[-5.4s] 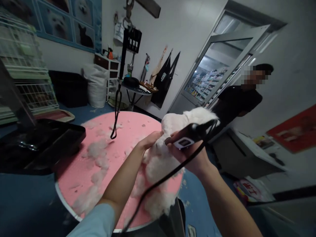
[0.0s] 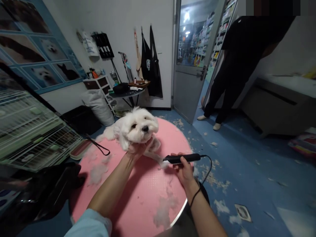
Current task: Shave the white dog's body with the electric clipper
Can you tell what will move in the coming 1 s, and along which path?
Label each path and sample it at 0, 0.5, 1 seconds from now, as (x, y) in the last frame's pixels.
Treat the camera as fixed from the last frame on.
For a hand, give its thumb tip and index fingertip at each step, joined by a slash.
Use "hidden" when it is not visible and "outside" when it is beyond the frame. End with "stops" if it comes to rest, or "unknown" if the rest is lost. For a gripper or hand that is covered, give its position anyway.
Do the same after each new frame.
black corded electric clipper: (182, 159) (166, 150) (163, 161)
small white dog: (132, 131) (124, 134) (110, 136)
left hand: (136, 137)/(140, 128) (125, 139)/(130, 126) (94, 140)/(111, 124)
right hand: (179, 156)/(179, 155) (172, 145)/(168, 147) (166, 156)/(159, 157)

